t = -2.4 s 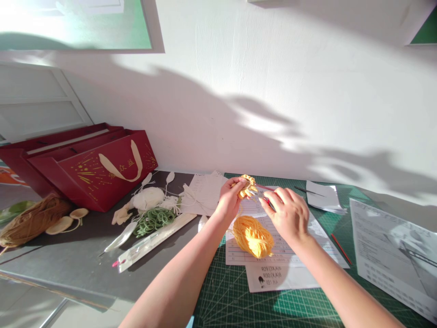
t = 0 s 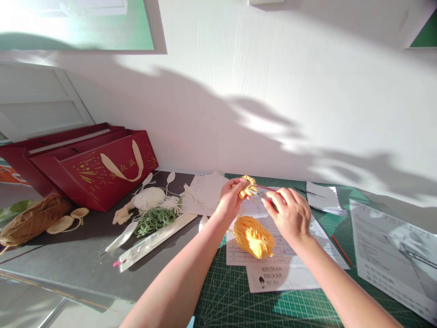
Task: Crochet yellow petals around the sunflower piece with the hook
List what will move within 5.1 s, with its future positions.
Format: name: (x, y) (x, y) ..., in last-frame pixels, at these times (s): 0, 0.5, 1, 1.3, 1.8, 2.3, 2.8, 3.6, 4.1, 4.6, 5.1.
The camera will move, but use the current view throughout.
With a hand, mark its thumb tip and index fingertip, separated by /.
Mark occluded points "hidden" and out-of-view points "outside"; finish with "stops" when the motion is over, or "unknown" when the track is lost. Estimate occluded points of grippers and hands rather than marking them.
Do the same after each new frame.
yellow crocheted sunflower piece: (248, 187) (248, 187) (248, 188) (247, 187) (239, 182) (253, 186) (265, 197) (269, 196) (267, 196) (265, 200) (266, 200)
dark pink crochet hook: (265, 188) (265, 188) (266, 188) (265, 187) (260, 179) (279, 191) (294, 201) (294, 199) (295, 199) (291, 200) (291, 203)
green and black pliers: (266, 199) (267, 200) (268, 200) (267, 199) (286, 201) (303, 212) stops
left hand: (244, 178)/(246, 178) (244, 178)/(246, 177) (244, 178)/(246, 178) (243, 178)/(245, 177) (235, 174)/(236, 172) (249, 180)/(253, 179) (265, 193)/(265, 190) (272, 201)/(269, 199) (266, 196)/(264, 194) (265, 198)/(264, 197) (267, 199)/(267, 196)
right hand: (264, 199)/(268, 198) (264, 199)/(267, 197) (266, 198)/(269, 198) (267, 198)/(269, 197) (279, 203)/(283, 203) (264, 197)/(263, 193) (270, 191)/(267, 189) (271, 192)/(269, 189) (271, 191)/(269, 188) (266, 194)/(263, 193) (268, 195)/(263, 194)

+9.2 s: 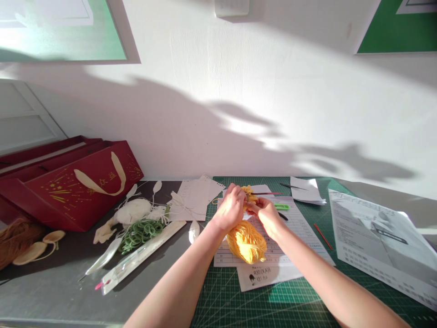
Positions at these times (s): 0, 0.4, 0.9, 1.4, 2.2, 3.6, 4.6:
left hand: (252, 203)/(252, 196) (247, 199)/(244, 196) (246, 195)/(243, 194) unknown

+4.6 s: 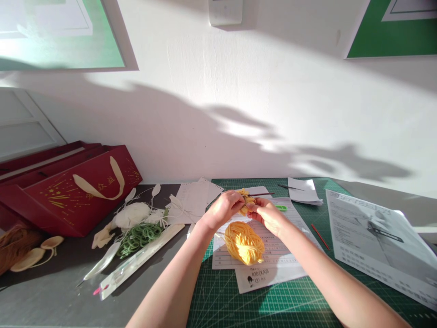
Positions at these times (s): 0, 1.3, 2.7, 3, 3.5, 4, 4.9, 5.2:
left hand: (247, 204)/(246, 202) (243, 198)/(244, 199) (245, 198)/(242, 195) (246, 196)/(245, 194) (247, 198)/(244, 195) (246, 197)/(244, 193) (243, 198)/(241, 195) (245, 195)/(242, 191)

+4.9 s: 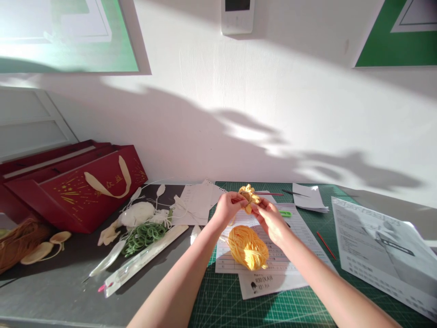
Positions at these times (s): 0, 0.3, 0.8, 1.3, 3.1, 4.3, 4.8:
dark pink crochet hook: (268, 193) (267, 192) (268, 194) (269, 194) (262, 200) (266, 198) (266, 198)

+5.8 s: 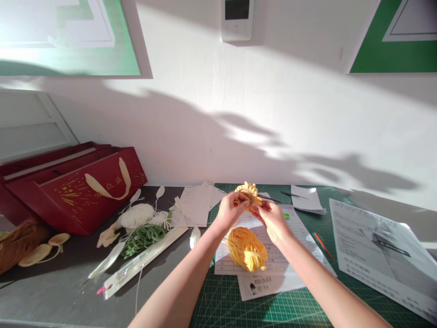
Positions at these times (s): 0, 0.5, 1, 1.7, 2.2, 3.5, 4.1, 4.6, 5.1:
yellow crocheted sunflower piece: (249, 194) (249, 197) (249, 195) (250, 195) (250, 196) (242, 200) (227, 147) (229, 148) (231, 142)
dark pink crochet hook: (267, 199) (267, 200) (267, 199) (265, 200) (267, 201) (282, 201) (292, 138) (311, 121) (317, 125)
left hand: (252, 201)/(250, 199) (251, 201)/(251, 200) (252, 204)/(249, 203) (253, 202)/(251, 200) (251, 198)/(252, 194) (242, 194)/(246, 191) (233, 136)/(227, 132) (246, 141)/(229, 151) (247, 127)/(232, 146)
right hand: (254, 198)/(252, 197) (254, 199)/(252, 197) (254, 199)/(252, 198) (254, 198)/(251, 196) (256, 197)/(252, 195) (259, 197)/(257, 199) (251, 138)/(255, 149) (261, 129)/(260, 145) (248, 142)/(254, 140)

